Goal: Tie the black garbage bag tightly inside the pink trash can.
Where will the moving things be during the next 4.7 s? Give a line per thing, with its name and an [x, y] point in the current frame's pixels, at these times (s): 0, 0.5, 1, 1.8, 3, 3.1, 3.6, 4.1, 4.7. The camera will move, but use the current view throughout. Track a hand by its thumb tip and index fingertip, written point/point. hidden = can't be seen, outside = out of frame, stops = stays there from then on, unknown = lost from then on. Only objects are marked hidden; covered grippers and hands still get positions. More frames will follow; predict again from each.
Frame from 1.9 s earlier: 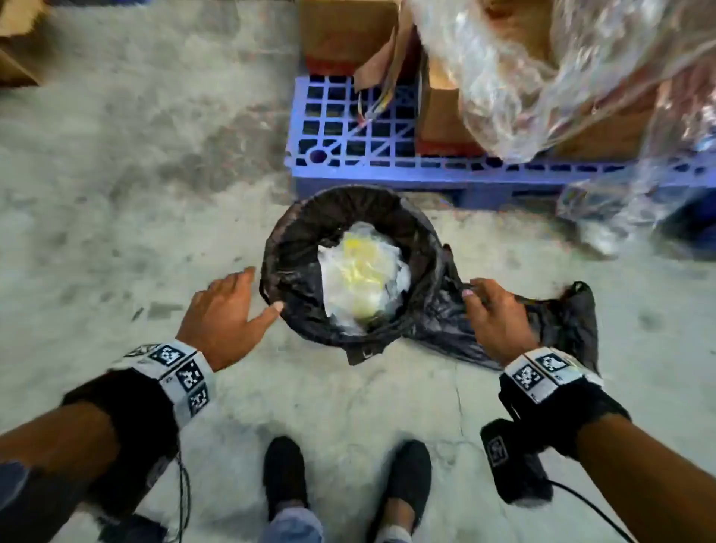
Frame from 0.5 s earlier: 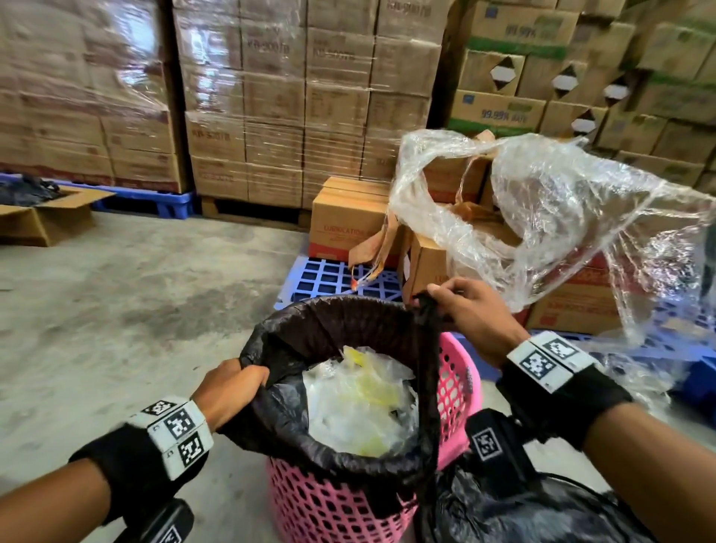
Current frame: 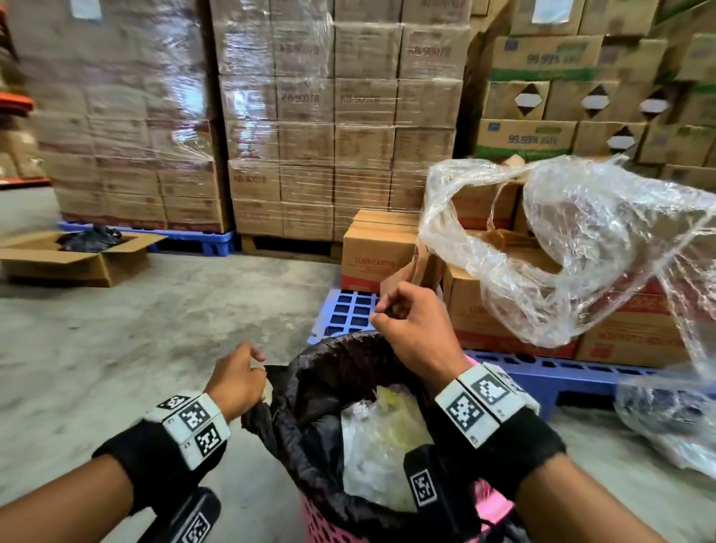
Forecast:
filled black garbage bag: [364, 437] [374, 403] [388, 425] [391, 425] [386, 431] [384, 435] [382, 440] stops
left hand: [259, 366]/[263, 360] [412, 279]/[412, 273] [392, 348]/[397, 362] [365, 313]/[357, 329] [390, 338]/[384, 351] [386, 339]/[373, 353] [380, 360]/[374, 366] [387, 354]/[384, 356] [361, 331]/[350, 348]
right hand: [372, 314]/[378, 312] [389, 311]/[387, 327] [375, 357]/[374, 370] [422, 298]/[457, 324] [382, 368]/[370, 363] [374, 373]/[376, 376] [382, 370]/[379, 374] [394, 370]/[393, 372] [416, 365]/[452, 387]

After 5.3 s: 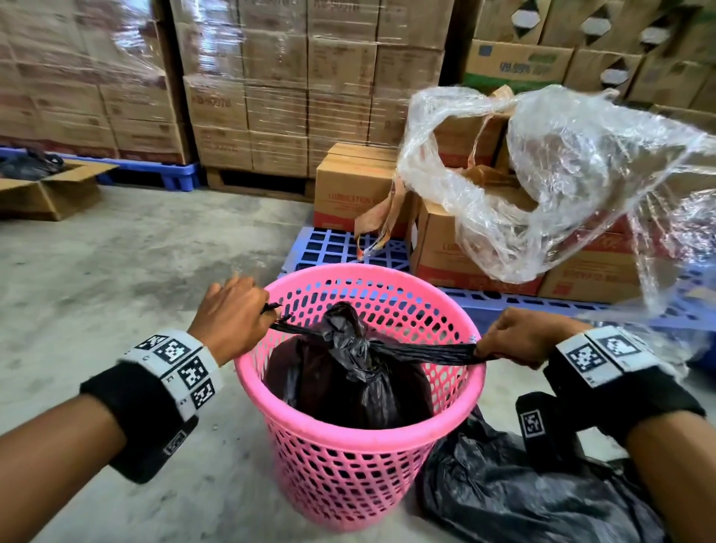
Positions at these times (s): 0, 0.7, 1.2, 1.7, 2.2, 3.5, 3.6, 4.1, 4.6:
filled black garbage bag: [350, 375] [341, 370] [349, 377] [348, 379] [350, 377] [352, 380] [353, 378] [333, 371] [357, 335]
left hand: [277, 306]/[261, 306] [336, 268]/[341, 284] [346, 292]/[326, 308] [339, 310]/[335, 315] [343, 300]/[344, 291] [368, 316]/[355, 299] [365, 309]/[347, 298] [343, 299]/[334, 291] [339, 306]/[346, 277]
right hand: [466, 349]/[502, 354] [343, 296]/[340, 296] [366, 306]/[336, 289] [346, 324]/[341, 324] [351, 311]/[346, 304] [347, 290]/[372, 306] [350, 289]/[370, 310] [355, 431]/[358, 433] [356, 427]/[365, 438]

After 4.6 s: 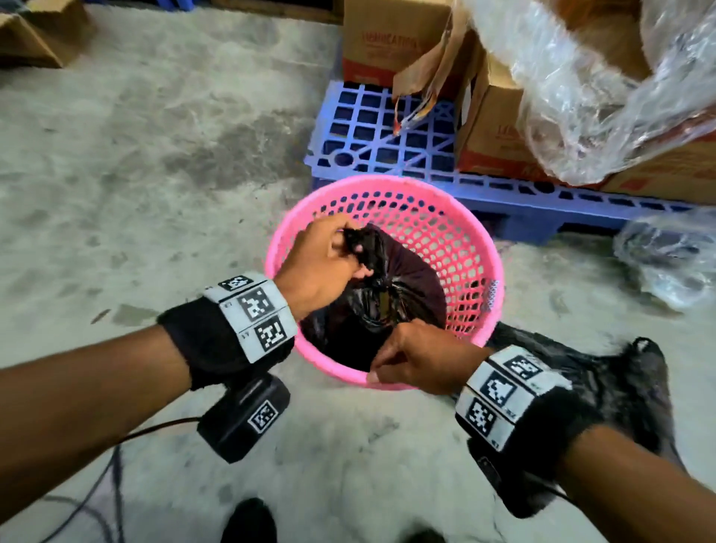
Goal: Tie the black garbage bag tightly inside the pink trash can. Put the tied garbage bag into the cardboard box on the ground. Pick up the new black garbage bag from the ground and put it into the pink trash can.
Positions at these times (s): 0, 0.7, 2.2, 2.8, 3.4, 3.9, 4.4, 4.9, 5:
filled black garbage bag: [375, 300] outside outside outside outside outside outside stops

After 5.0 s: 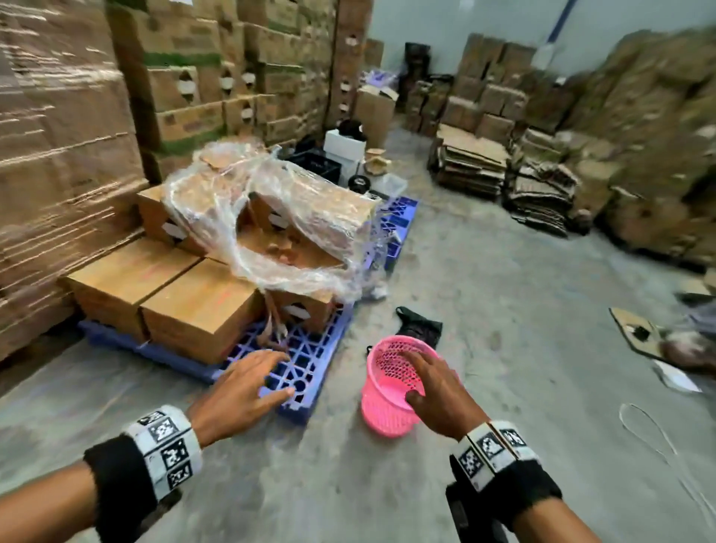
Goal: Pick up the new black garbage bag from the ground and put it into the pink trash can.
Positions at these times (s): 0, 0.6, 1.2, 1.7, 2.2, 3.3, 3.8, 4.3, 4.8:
empty black garbage bag: [416, 329] [416, 329] [416, 329] [416, 329] [416, 329] [428, 313] [457, 344] [428, 348] [432, 349]
left hand: [296, 391]/[286, 359] [477, 304]/[464, 298] [466, 298]/[455, 298] [440, 333]/[420, 339] [431, 356]/[419, 340] [440, 331]/[428, 332] [443, 363]/[442, 355] [420, 375]/[418, 364] [428, 368]/[416, 364]
right hand: [405, 397]/[396, 350] [549, 307]/[536, 288] [501, 278]/[485, 274] [443, 330]/[431, 328] [429, 359]/[414, 353] [429, 301]/[431, 298] [453, 364]/[447, 365] [423, 331]/[424, 335] [423, 308]/[418, 310]

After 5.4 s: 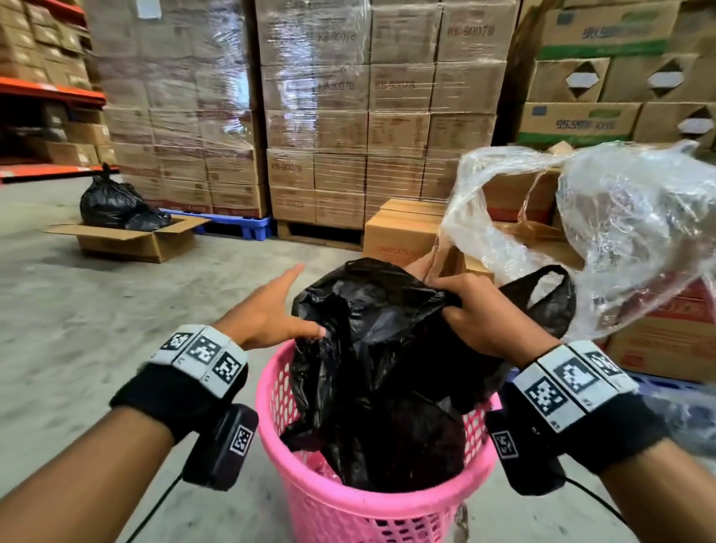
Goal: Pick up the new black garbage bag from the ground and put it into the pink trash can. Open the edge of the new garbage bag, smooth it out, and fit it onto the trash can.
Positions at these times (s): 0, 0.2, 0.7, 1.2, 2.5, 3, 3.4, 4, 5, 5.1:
empty black garbage bag: [386, 369] [385, 393] [372, 410] [379, 397] [351, 422] [356, 465] [360, 437] [379, 440] [373, 441] [373, 442]
left hand: [328, 331]/[306, 265] [337, 401]/[345, 360] [336, 353]/[329, 353] [338, 333]/[330, 330] [315, 430]/[318, 422] [286, 520]/[296, 511] [280, 401]/[272, 406] [270, 417]/[264, 413] [281, 386]/[283, 366] [276, 398]/[285, 382]
right hand: [442, 311]/[418, 307] [391, 329]/[380, 337] [388, 382]/[391, 371] [433, 300]/[427, 298] [437, 433]/[433, 440] [448, 508]/[477, 530] [470, 446]/[502, 479] [483, 396]/[481, 401] [464, 404]/[472, 386] [456, 405]/[465, 381]

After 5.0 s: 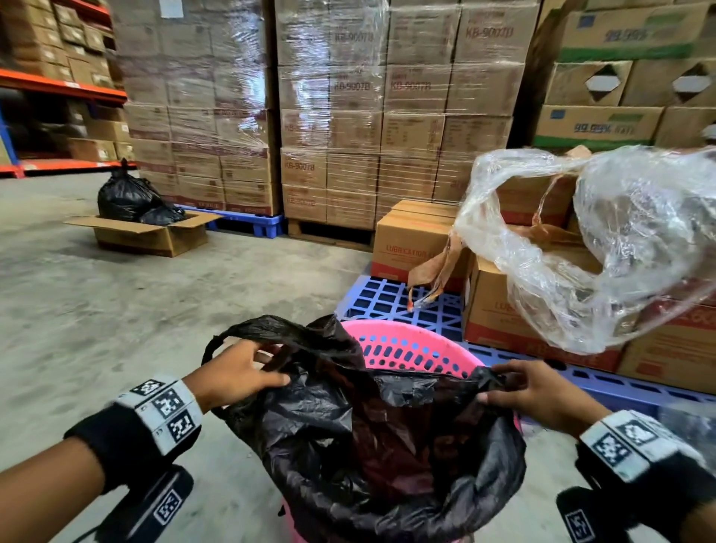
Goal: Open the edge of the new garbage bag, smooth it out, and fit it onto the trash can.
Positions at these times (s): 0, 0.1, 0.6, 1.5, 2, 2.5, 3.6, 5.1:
empty black garbage bag: [380, 437] [380, 439] [381, 430] [390, 424] [394, 435] [384, 425] [372, 400] [400, 440]
left hand: [289, 378]/[292, 358] [283, 390]/[292, 374] [276, 328]/[259, 362] [293, 371]/[299, 343] [269, 362]/[287, 359] [302, 363]/[308, 341] [325, 344]/[334, 323] [318, 407]/[341, 359]
right hand: [476, 403]/[483, 386] [466, 404]/[476, 381] [479, 374]/[497, 370] [483, 384]/[487, 375] [485, 389]/[497, 369] [402, 375]/[395, 356] [392, 341]/[399, 318] [488, 408]/[476, 369]

